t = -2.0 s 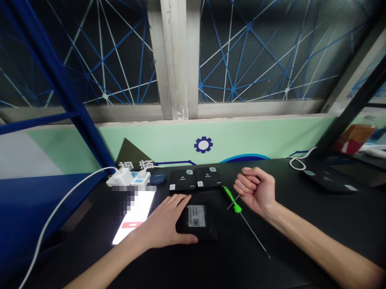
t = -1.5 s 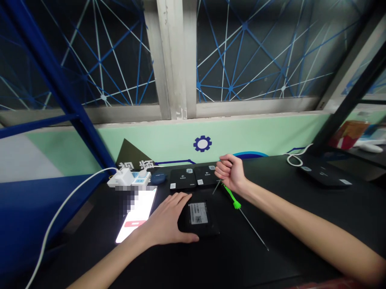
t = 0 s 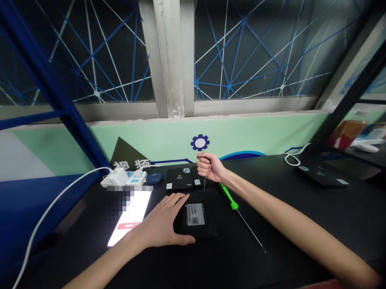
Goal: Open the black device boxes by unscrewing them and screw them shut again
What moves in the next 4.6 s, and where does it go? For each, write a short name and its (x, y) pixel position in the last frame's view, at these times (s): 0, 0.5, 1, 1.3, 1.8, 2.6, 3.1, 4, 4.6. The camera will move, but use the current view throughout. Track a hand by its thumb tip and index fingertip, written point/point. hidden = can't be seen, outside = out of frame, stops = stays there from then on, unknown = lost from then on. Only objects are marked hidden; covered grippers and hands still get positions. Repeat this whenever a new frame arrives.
left hand: (194, 242)/(190, 196) (193, 244)/(191, 196) (193, 251)/(192, 198) (194, 258)/(194, 198) (193, 256)/(194, 199) (188, 252)/(195, 197) stops

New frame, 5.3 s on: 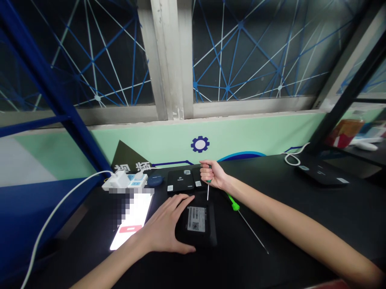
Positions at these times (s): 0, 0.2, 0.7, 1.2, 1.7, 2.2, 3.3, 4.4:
black and dark green screwdriver: (209, 181) (209, 181) (212, 169) (229, 198) (229, 214) stops
black box cover with white label: (197, 222) (197, 221) (197, 220) (198, 220) (198, 219) (199, 218) (200, 214) (206, 182)
left hand: (192, 252)/(195, 198) (192, 249)/(195, 197) (195, 249)/(194, 196) (193, 240)/(193, 196) (193, 241)/(194, 198) (180, 202)/(186, 200) (171, 210)/(172, 220) (171, 211)/(172, 220)
right hand: (200, 162)/(210, 167) (199, 163)/(209, 167) (206, 151)/(210, 155) (210, 174)/(212, 182) (212, 189)/(215, 190) (209, 193)/(208, 189) (215, 236)/(205, 204) (213, 196)/(218, 178)

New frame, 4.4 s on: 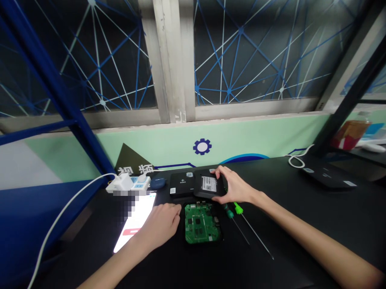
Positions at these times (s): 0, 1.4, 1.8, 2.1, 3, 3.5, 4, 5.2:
black box cover with white label: (209, 185) (202, 180) stops
green circuit board: (202, 223) (202, 223) (202, 224) (203, 225) (205, 222) (205, 221) (204, 206) (223, 180)
left hand: (174, 214)/(175, 223) (174, 215)/(174, 224) (175, 215)/(174, 224) (174, 214)/(174, 223) (174, 213)/(175, 222) (178, 209)/(177, 219) (179, 209)/(176, 221) (185, 216)/(178, 227)
right hand: (216, 199)/(220, 180) (215, 206)/(212, 207) (214, 215)/(213, 213) (214, 216)/(213, 213) (216, 212)/(213, 210) (216, 211)/(213, 210) (214, 203)/(213, 202) (222, 185)/(221, 181)

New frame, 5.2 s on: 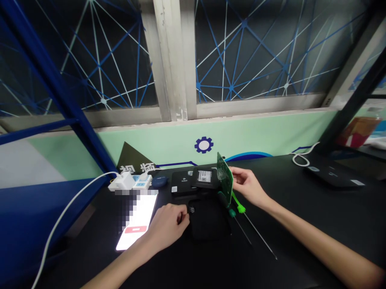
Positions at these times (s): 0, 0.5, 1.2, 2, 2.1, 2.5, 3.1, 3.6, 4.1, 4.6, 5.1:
green circuit board: (225, 178) (225, 178) (217, 190) (204, 214) (204, 215) (202, 220) stops
right hand: (224, 183)/(224, 179) (223, 184)/(223, 180) (218, 189)/(219, 190) (216, 211)/(214, 208) (216, 211)/(214, 208) (216, 213)/(214, 212) (214, 213)/(214, 212) (213, 211)/(213, 210) (213, 211)/(212, 210) (215, 195)/(211, 191) (205, 187)/(203, 168)

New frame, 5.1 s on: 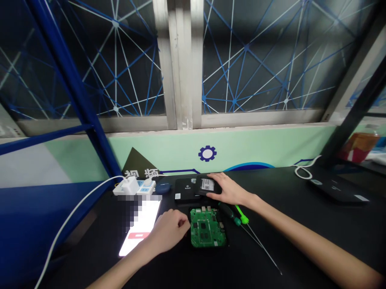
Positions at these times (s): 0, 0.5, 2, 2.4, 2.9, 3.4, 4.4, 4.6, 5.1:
black box cover with white label: (207, 186) (207, 185) (205, 224) stops
left hand: (186, 222)/(182, 238) (186, 223)/(182, 238) (185, 223)/(182, 238) (185, 223)/(182, 237) (184, 223)/(181, 236) (190, 217)/(179, 230) (185, 225)/(185, 229) stops
right hand: (209, 196)/(207, 176) (207, 198)/(205, 177) (212, 255)/(202, 214) (211, 250)/(200, 211) (211, 250)/(200, 206) (216, 250)/(202, 206) (215, 252)/(200, 212) stops

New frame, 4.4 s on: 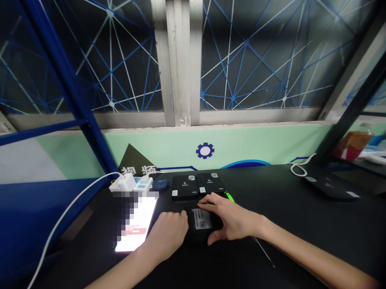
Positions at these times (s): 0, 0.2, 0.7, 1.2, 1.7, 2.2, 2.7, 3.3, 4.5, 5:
black box cover with white label: (202, 222) (202, 221) (201, 221) (202, 221) (202, 221) (203, 221) (203, 219) (202, 222) (198, 212) hidden
black device box shell: (203, 227) (202, 227) (202, 226) (202, 226) (202, 226) (203, 227) (204, 225) (202, 227) (198, 206) (198, 213)
left hand: (181, 221)/(181, 225) (180, 223)/(181, 225) (184, 216)/(180, 225) (184, 215)/(177, 226) (185, 215)/(179, 227) (186, 214)/(179, 226) (191, 215)/(179, 223) (190, 215)/(179, 224) (185, 200)/(183, 212) (190, 208)/(185, 209)
right hand: (210, 247)/(196, 208) (210, 248)/(196, 208) (210, 247)/(196, 207) (216, 195)/(216, 197) (216, 224)/(210, 199) (218, 242)/(210, 202) (218, 241)/(210, 199) (219, 230)/(209, 196) (213, 206)/(206, 194) (220, 220)/(210, 213)

